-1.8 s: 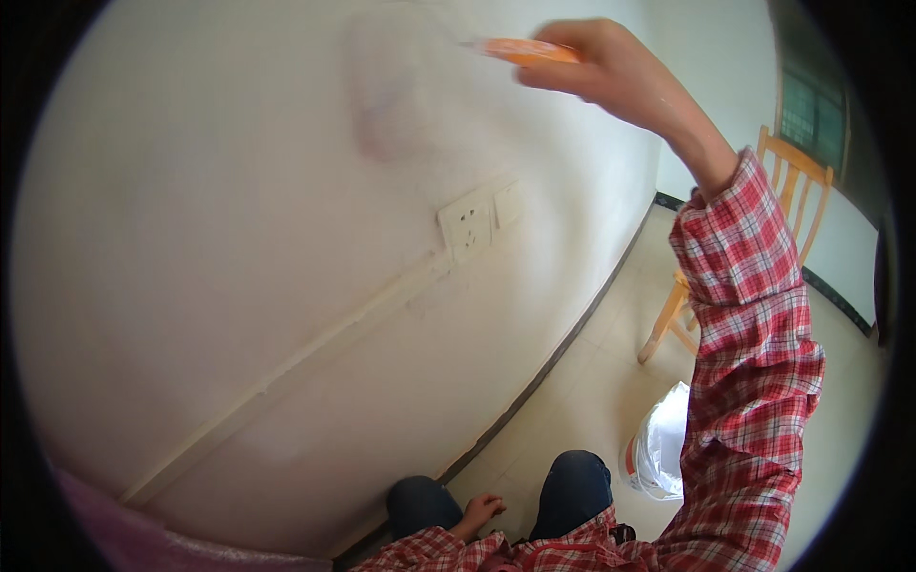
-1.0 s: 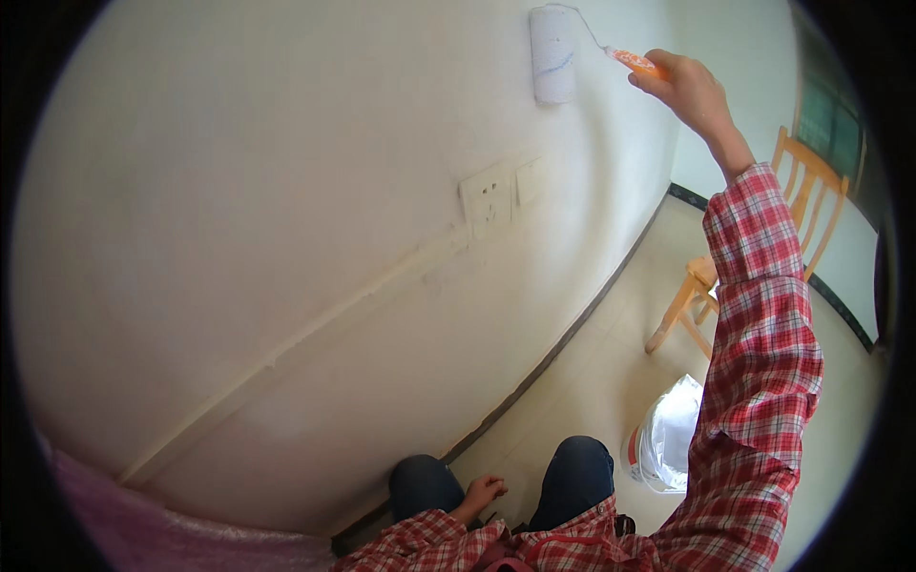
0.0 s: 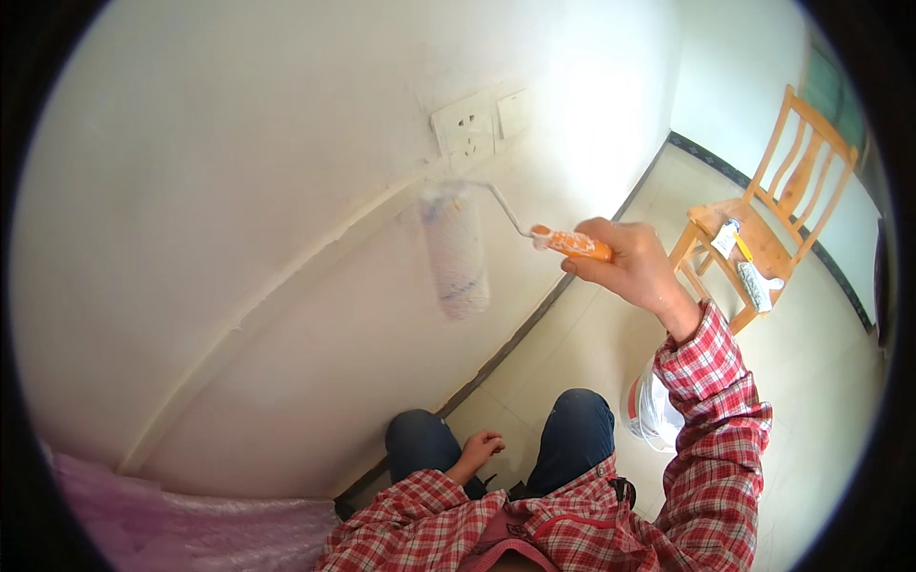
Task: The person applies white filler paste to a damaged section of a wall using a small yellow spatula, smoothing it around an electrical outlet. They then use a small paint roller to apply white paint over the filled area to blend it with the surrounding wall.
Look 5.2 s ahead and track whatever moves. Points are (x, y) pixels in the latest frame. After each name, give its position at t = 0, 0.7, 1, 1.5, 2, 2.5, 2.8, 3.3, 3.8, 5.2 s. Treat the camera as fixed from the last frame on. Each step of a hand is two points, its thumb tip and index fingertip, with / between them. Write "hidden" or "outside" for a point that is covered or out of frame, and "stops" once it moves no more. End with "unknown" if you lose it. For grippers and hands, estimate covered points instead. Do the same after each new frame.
paint roller with orange handle: (457, 249) (484, 236) (469, 239) (435, 246) (406, 264) (491, 217) (431, 253) (467, 236) (430, 245) (468, 227)
right hand: (573, 265)/(579, 246) (576, 249)/(585, 233) (568, 252)/(577, 234) (548, 257)/(559, 234) (531, 269)/(543, 240) (582, 241)/(593, 220) (543, 265)/(554, 237) (569, 259)/(579, 237) (546, 260)/(557, 234) (566, 258)/(576, 238)

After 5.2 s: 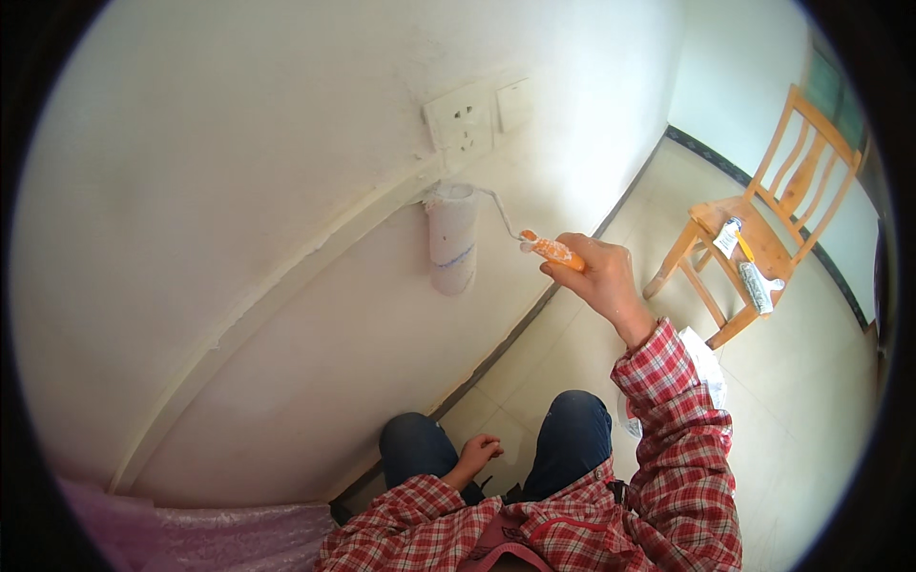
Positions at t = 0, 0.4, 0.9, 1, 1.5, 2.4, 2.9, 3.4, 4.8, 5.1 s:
paint roller with orange handle: (452, 239) (402, 263) (480, 236) (493, 226) (428, 246) (393, 250) (433, 235) (449, 231) (441, 224) (437, 222)
right hand: (547, 269)/(558, 248) (511, 284)/(524, 255) (561, 274)/(570, 256) (569, 265)/(577, 251) (528, 272)/(537, 247) (507, 291)/(516, 265) (522, 285)/(531, 270) (532, 285)/(535, 277) (526, 282)/(527, 283) (523, 281)/(524, 280)

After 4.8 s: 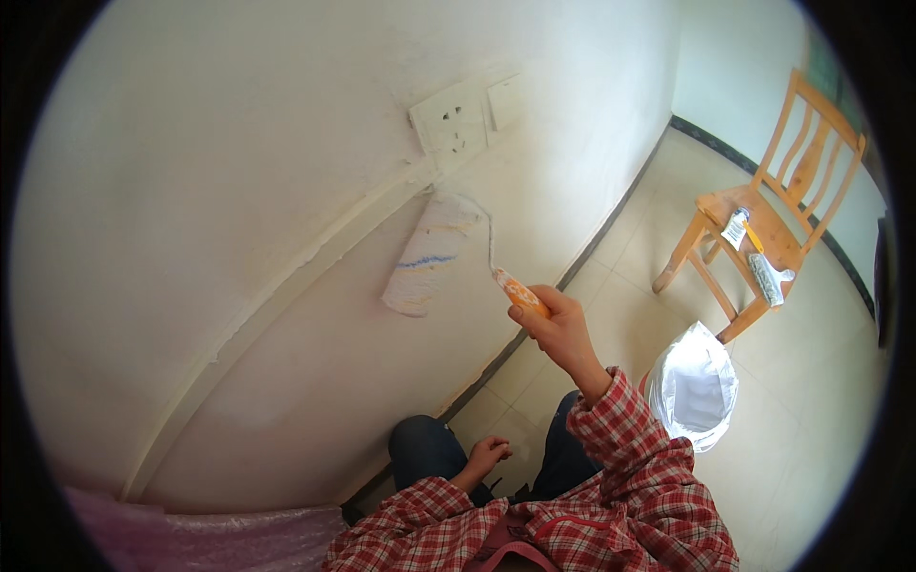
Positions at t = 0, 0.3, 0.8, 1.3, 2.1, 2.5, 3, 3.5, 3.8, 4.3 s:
paint roller with orange handle: (429, 256) (425, 256) (437, 250) (423, 250) (421, 246) (429, 259) (431, 243) (421, 250) (457, 233) (438, 239)

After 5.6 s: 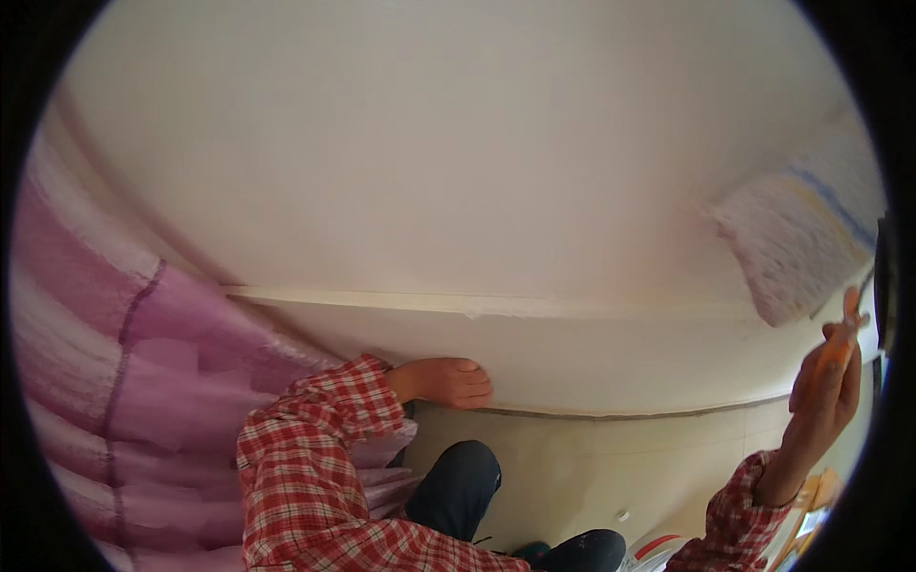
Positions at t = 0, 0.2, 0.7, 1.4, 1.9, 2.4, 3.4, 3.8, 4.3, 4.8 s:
paint roller with orange handle: (801, 229) (810, 221) (684, 259) (679, 229) outside (631, 140) hidden (588, 211) (784, 17) hidden
left hand: (478, 390)/(482, 390) (467, 423)/(461, 421) (248, 333)/(238, 320) (161, 269)/(161, 255) unknown
right hand: (834, 358)/(835, 320) (845, 331)/(832, 299) (744, 372)/(752, 350) (701, 360)/(689, 393) outside/(714, 99) (641, 312)/(621, 367) unknown

